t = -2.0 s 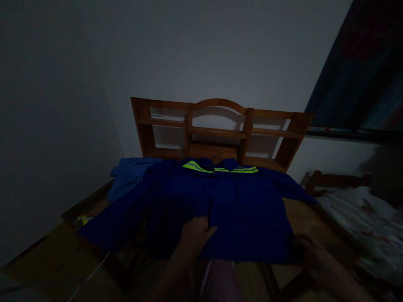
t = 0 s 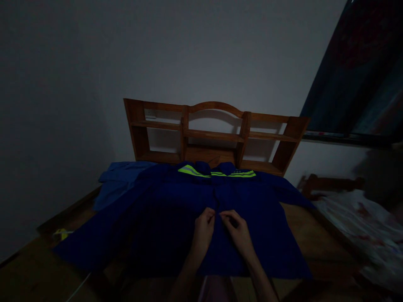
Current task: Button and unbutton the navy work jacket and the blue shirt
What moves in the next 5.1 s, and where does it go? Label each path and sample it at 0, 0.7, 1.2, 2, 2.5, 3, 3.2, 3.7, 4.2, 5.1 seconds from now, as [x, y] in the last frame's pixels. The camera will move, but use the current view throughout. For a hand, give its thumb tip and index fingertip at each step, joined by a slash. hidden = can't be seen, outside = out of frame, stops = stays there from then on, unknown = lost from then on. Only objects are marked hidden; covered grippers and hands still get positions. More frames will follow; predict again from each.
left hand: [213, 216]/[217, 217] [213, 220]/[215, 217] [215, 217]/[212, 215] [219, 221]/[214, 216] [220, 225]/[217, 220] [215, 218]/[216, 218] stops
right hand: [224, 217]/[220, 213] [221, 219]/[220, 217] [220, 220]/[218, 220] [222, 219]/[221, 220] [222, 219]/[221, 221] [224, 215]/[221, 217] [224, 216]/[221, 216] [222, 219]/[220, 215] [222, 218]/[221, 217] [227, 216]/[224, 219]

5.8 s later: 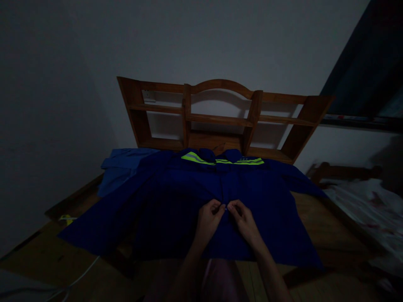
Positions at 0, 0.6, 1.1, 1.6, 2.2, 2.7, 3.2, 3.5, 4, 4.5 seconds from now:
left hand: [224, 206]/[223, 212] [221, 204]/[222, 208] [221, 204]/[222, 208] [221, 204]/[222, 209] [223, 207]/[223, 210] [223, 205]/[223, 210] [223, 205]/[224, 210] [224, 206]/[224, 209] [225, 209]/[225, 210] [227, 212]/[225, 204]

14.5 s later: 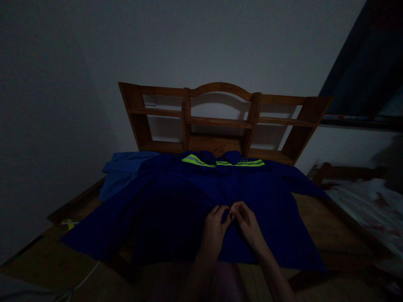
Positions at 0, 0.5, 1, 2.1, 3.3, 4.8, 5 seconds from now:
navy work jacket: [216, 200] [216, 201] [216, 206] [215, 208] [213, 213] stops
left hand: [229, 215]/[233, 211] [228, 212]/[231, 211] [225, 212]/[224, 205] [220, 256]/[224, 260] [220, 261]/[219, 276] [214, 263]/[214, 279] [215, 264]/[217, 278]
right hand: [235, 207]/[233, 212] [235, 207]/[233, 209] [239, 227]/[237, 219] [247, 242]/[251, 236] [231, 262]/[227, 259] [227, 261]/[226, 262] [226, 260]/[227, 261]

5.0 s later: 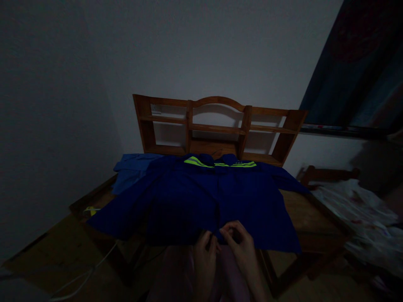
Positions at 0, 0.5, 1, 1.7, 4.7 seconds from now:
navy work jacket: [214, 198] [214, 198] [214, 197] [214, 197] [221, 204]
left hand: [215, 237]/[217, 247] [220, 238]/[222, 244] [220, 232]/[222, 238] [220, 232]/[221, 239] [224, 181]/[224, 176]

